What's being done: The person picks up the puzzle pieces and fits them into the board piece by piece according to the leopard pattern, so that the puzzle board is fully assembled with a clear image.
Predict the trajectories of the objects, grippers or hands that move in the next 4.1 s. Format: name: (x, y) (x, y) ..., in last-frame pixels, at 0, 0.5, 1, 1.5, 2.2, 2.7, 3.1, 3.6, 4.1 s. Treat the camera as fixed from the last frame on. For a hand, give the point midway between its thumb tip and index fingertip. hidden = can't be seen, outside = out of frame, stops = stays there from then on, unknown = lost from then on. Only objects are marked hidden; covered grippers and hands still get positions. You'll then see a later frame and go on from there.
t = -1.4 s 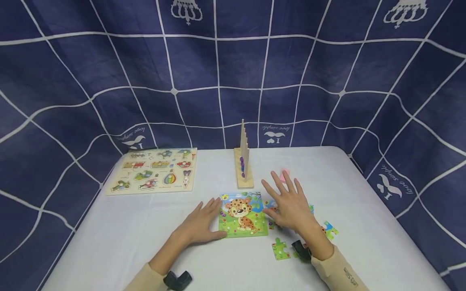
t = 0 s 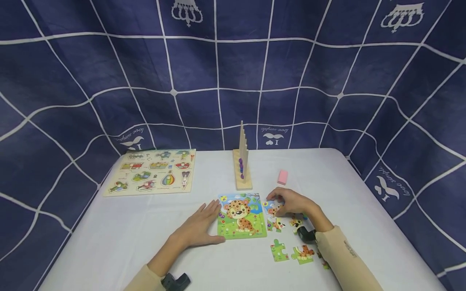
puzzle piece with sky, yellow bee and leopard ear: (272, 208) (273, 208) (272, 206) (268, 205) (243, 203) (228, 203) stops
right hand: (270, 210) (271, 212) (272, 210) (267, 209) (242, 206) (229, 206) (226, 206) stops

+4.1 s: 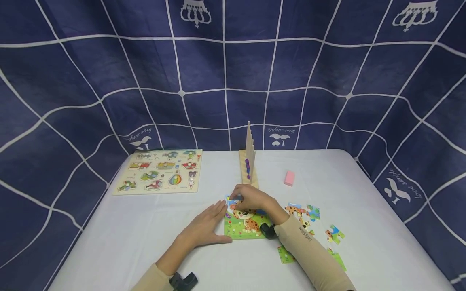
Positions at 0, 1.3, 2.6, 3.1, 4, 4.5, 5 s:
right hand: (231, 207) (233, 206) (277, 206) (292, 210) (298, 211) stops

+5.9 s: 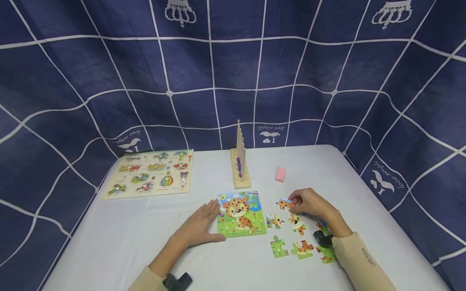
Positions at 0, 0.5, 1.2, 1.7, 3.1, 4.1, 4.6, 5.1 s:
puzzle piece with spotted leopard forehead: (286, 204) (284, 201) (273, 199) (254, 198) (238, 201) stops
right hand: (289, 209) (288, 207) (277, 202) (259, 199) (239, 204) stops

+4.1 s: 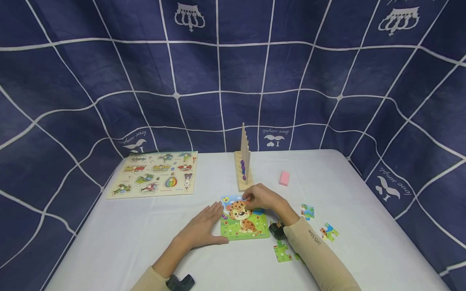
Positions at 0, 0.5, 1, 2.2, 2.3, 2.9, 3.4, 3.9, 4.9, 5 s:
right hand: (242, 207) (243, 206) (242, 208) (260, 210) (264, 211) (285, 212) (300, 215) (306, 216) stops

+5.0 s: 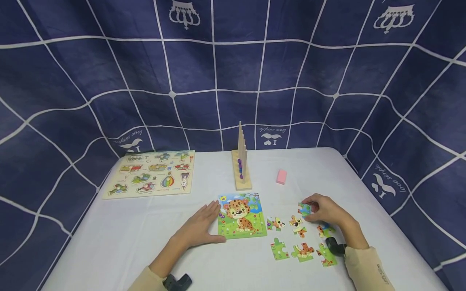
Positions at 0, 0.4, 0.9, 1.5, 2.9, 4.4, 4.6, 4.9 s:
blue and green corner puzzle piece: (305, 209) (305, 209) (305, 210) (304, 209) (278, 203) (255, 202) stops
right hand: (304, 214) (306, 214) (307, 213) (306, 212) (280, 204) (256, 205) (253, 205) (251, 205)

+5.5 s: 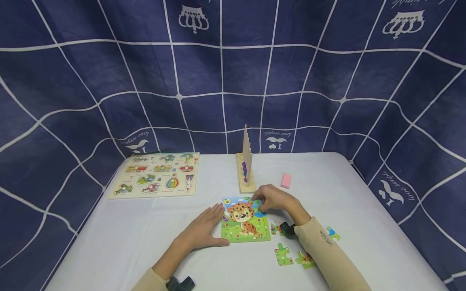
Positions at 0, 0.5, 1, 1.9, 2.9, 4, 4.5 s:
right hand: (254, 208) (253, 208) (251, 209) (261, 214) (281, 233) stops

